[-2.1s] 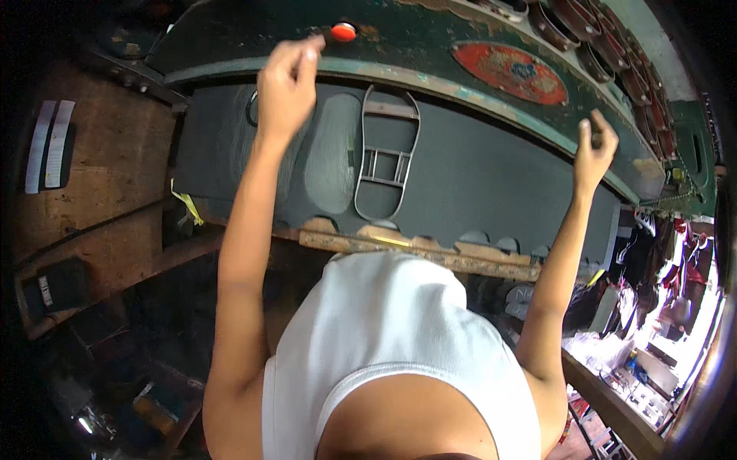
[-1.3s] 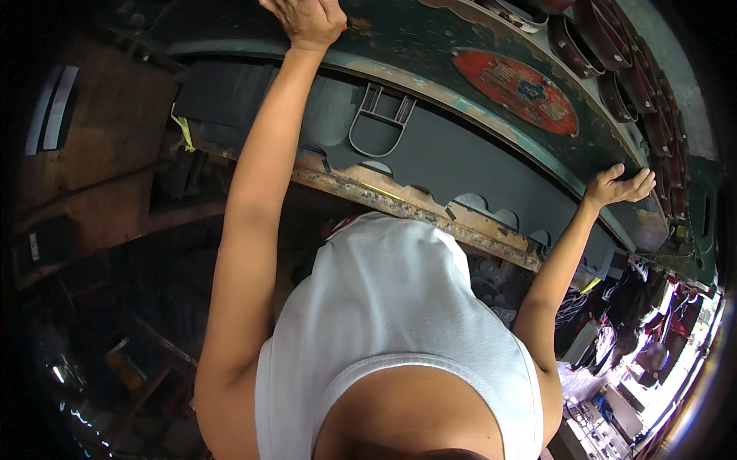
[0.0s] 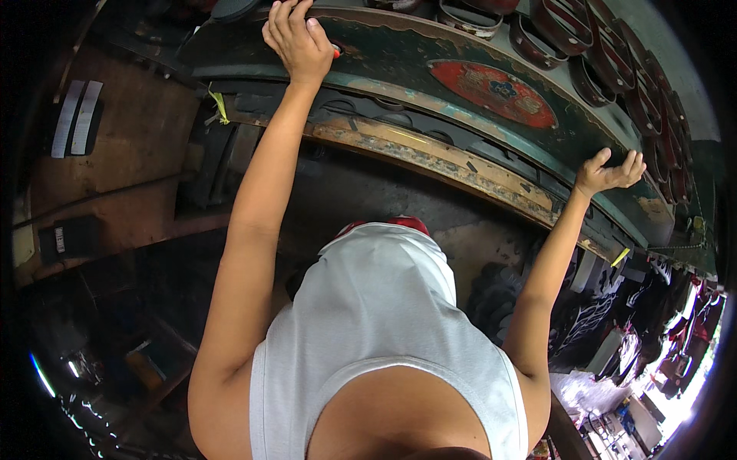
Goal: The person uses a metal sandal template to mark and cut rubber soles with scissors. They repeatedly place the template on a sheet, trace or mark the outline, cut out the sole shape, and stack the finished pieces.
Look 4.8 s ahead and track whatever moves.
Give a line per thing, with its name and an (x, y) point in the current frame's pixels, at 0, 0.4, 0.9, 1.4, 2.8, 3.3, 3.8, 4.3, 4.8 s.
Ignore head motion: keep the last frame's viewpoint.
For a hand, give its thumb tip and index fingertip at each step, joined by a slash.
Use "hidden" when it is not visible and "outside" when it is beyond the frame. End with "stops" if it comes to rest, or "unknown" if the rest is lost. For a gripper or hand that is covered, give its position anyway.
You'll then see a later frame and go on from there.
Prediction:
metal sole-shaped cutting die: (403, 101) (403, 101) (403, 101) (403, 101) (403, 101) (389, 142) (385, 163) (391, 152) (375, 165)
sliding press bed with worn wooden edge: (432, 159) (432, 159) (432, 159) (432, 159) (398, 175) (376, 263) stops
left hand: (313, 17)/outside (312, 32)/(300, 12) (329, 137)/(332, 130) (329, 135)/(332, 127) (345, 163)/(345, 156) (326, 165)/(336, 179) (337, 173)/(342, 184) (343, 180)/(344, 175) (331, 179)/(333, 175)
right hand: (606, 145)/(633, 149) (589, 156)/(604, 148) (408, 190)/(427, 166) (408, 184)/(429, 158) (426, 203)/(442, 182) (346, 214)/(361, 158) (372, 215)/(396, 149) (370, 222)/(408, 169) (368, 224)/(363, 182)

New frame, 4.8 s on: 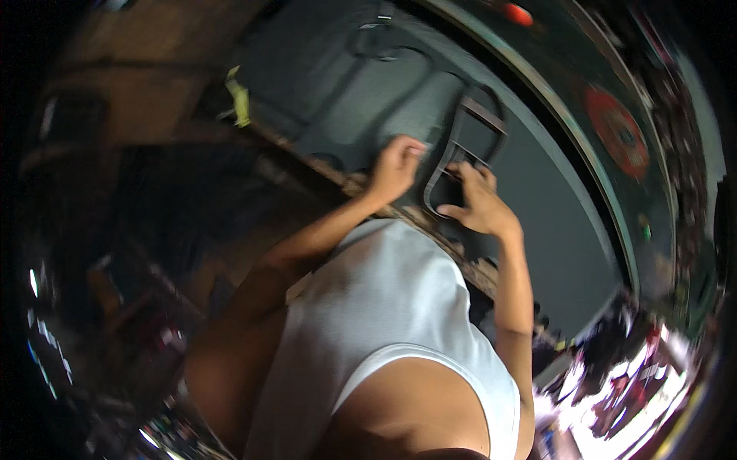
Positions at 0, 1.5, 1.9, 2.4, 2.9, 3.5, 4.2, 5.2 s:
metal sole-shaped cutting die: (465, 152) (532, 231) stops
black-handled scissors: (375, 37) (376, 42) (390, 45) (377, 40) (343, 48) (425, 221) (434, 206) (347, 117)
dark rubber sole: hidden (454, 151) (451, 151) (450, 148) (446, 150) (446, 151) (453, 152) (467, 164)
left hand: (418, 149)/(422, 147) (370, 24)/(364, 18) (383, 47)/(364, 31) (358, 54)/(356, 27) (338, 58)/(331, 26) (410, 234)/(416, 217) (433, 220)/(428, 208) (422, 190)/(432, 161)
right hand: (444, 211)/(453, 167) (520, 245)/(531, 230) (445, 177)/(434, 154) (432, 186)/(425, 158) (420, 174)/(428, 162) (412, 172)/(422, 158) (406, 167)/(414, 153) (505, 242)/(531, 224)

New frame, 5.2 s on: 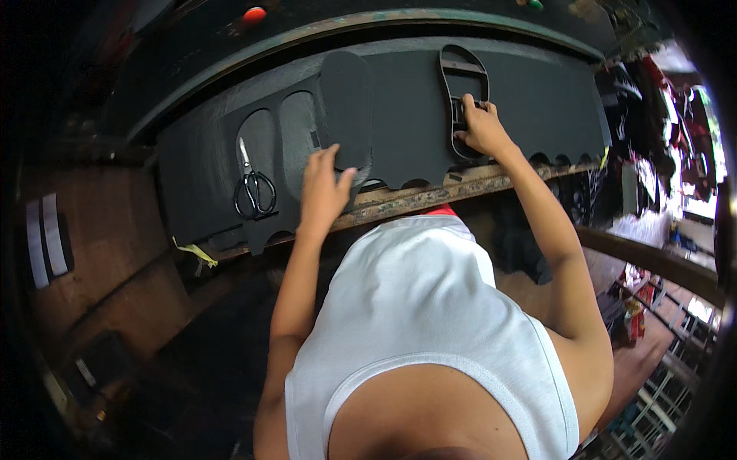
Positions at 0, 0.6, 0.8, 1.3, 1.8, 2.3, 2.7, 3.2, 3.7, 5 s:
metal sole-shaped cutting die: (464, 101) (500, 93) (511, 96) (502, 104) (501, 101) (501, 100) (508, 102) (465, 182) (376, 158) (141, 281)
dark rubber sheet with cutouts: (415, 121) (415, 121) (415, 121) (415, 121) (415, 121) (415, 121) (415, 121) (415, 121) (452, 105) (469, 105)
black-handled scissors: (251, 184) (251, 184) (251, 184) (251, 184) (251, 184) (254, 179) (189, 206) hidden hidden (194, 210)
dark rubber sole: (346, 115) (325, 104) (341, 104) (367, 118) (198, 166) (207, 166) stops
left hand: (351, 171)/(334, 144) (310, 147)/(297, 132) (322, 162)/(318, 147) (333, 171)/(331, 151) (200, 200)/(187, 187) (258, 190)/(239, 176) (200, 214)/(189, 211) (398, 174)/(384, 168) (328, 223)/(332, 208) (163, 380)/(179, 370)
right hand: (464, 134)/(462, 99) (506, 108)/(502, 71) (506, 118)/(505, 84) (492, 135)/(492, 99) (493, 131)/(492, 98) (494, 129)/(493, 101) (501, 126)/(496, 101) (485, 159)/(453, 168) (471, 166)/(485, 129) (530, 49)/(523, 43)

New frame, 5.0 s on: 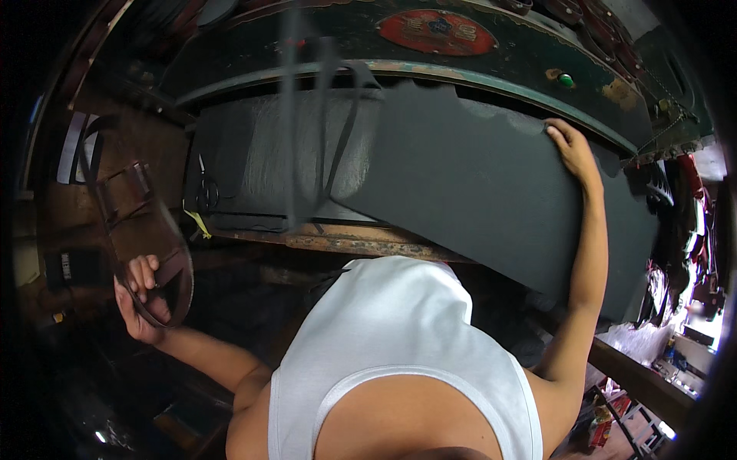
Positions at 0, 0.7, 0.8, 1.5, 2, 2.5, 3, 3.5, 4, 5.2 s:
metal sole-shaped cutting die: (136, 219) (369, 157) (377, 148) (381, 156) (396, 154) (391, 158) (393, 160) (396, 159) (397, 160) (386, 182)
dark rubber sheet with cutouts: (472, 172) (445, 161) (446, 161) (443, 174) stops
left hand: (120, 290)/(133, 290) (401, 191)/(387, 182) (413, 185)/(398, 177) (389, 151)/(400, 119) (375, 144)/(376, 150) (377, 172)/(385, 157) (361, 204)/(371, 173) (367, 202)/(374, 174) (366, 201)/(374, 173) (239, 85)/(225, 66)
right hand: (549, 127)/(545, 120) (502, 118)/(508, 103) (499, 122)/(506, 104) (443, 207)/(445, 194) (484, 191)/(480, 186) (449, 194)/(455, 183) (412, 200)/(422, 145) (417, 196)/(422, 141) (416, 195)/(422, 142) (578, 95)/(603, 86)

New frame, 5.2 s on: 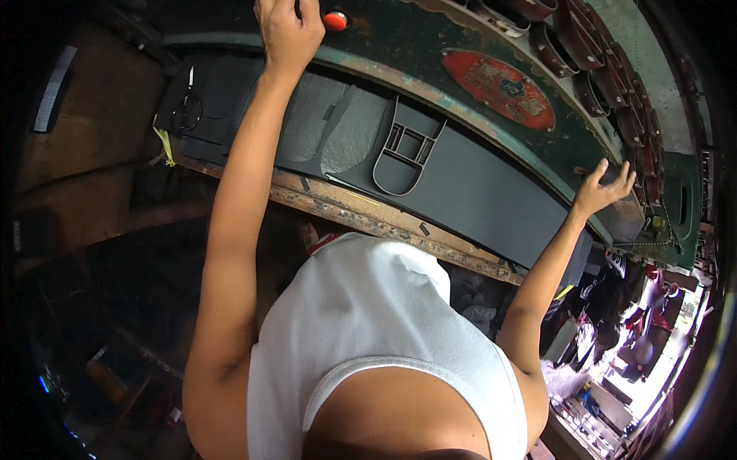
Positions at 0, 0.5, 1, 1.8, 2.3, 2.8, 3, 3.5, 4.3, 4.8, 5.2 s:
metal sole-shaped cutting die: (410, 143) (410, 143) (410, 143) (410, 143) (410, 143) (410, 143) (410, 143) (410, 143) (410, 143) (415, 130) (456, 131)
sliding press bed with worn wooden edge: (386, 223) (386, 223) (386, 223) (386, 223) (386, 223) (386, 223) (386, 223) (371, 191) (379, 188) (378, 230) (378, 230)
left hand: outside (257, 44)/(248, 12) (233, 94)/(223, 66) (236, 82)/(221, 52) (317, 195)/(319, 184) (324, 182)/(324, 175) (325, 179)/(326, 172) (331, 165)/(324, 156) (329, 179)/(323, 170) (365, 130)/(371, 147) (368, 148)/(373, 160)
right hand: (604, 158)/(628, 161) (597, 221)/(625, 224) (582, 244)/(607, 246) (585, 240)/(607, 243) (390, 224)/(411, 209) (392, 219)/(413, 205) (394, 215)/(416, 199) (394, 206)/(417, 188) (393, 222)/(413, 204) (377, 200)/(390, 136) (493, 142)/(480, 118)

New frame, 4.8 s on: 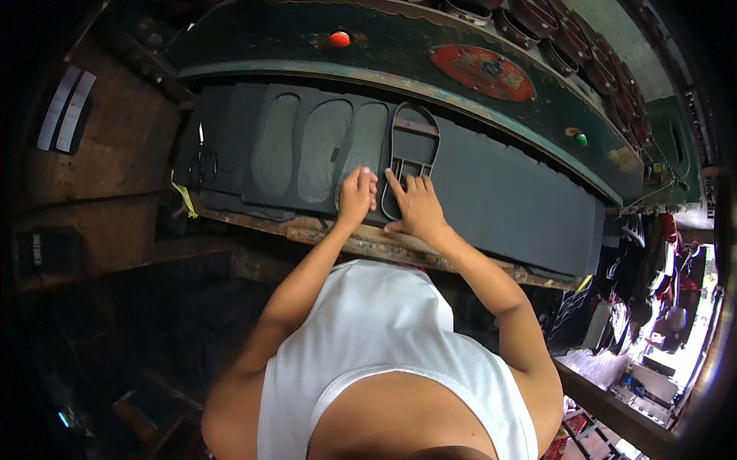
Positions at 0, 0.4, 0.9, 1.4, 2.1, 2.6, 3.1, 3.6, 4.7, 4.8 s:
metal sole-shaped cutting die: (411, 159) (441, 145) (431, 187) (481, 209) (564, 235) (546, 230) stops
dark rubber sole: (228, 129) (228, 129) (248, 113) (337, 131) (425, 163) (474, 203) (477, 196) (486, 194) (489, 173) (491, 172)
dark rubber sole: hidden (430, 151) (416, 173) (436, 222) (384, 159) (463, 212) (467, 203) (484, 198) (491, 172) (486, 176)
left hand: (366, 168)/(375, 181) (373, 183)/(379, 193) (248, 147)/(221, 131) (323, 161)/(304, 149) (381, 205)/(360, 165) (405, 216)/(409, 194) (424, 213)/(426, 196) (437, 233)/(434, 228) (371, 242)/(362, 236) (373, 242)/(364, 238)
right hand: (389, 228)/(389, 169) (477, 158)/(465, 137) (403, 199)/(435, 178) (438, 225)/(482, 210) (554, 238)/(568, 228) (497, 215)/(521, 176) (492, 206)/(504, 187) (480, 213)/(495, 208) (471, 207)/(489, 203) (474, 206)/(487, 198)

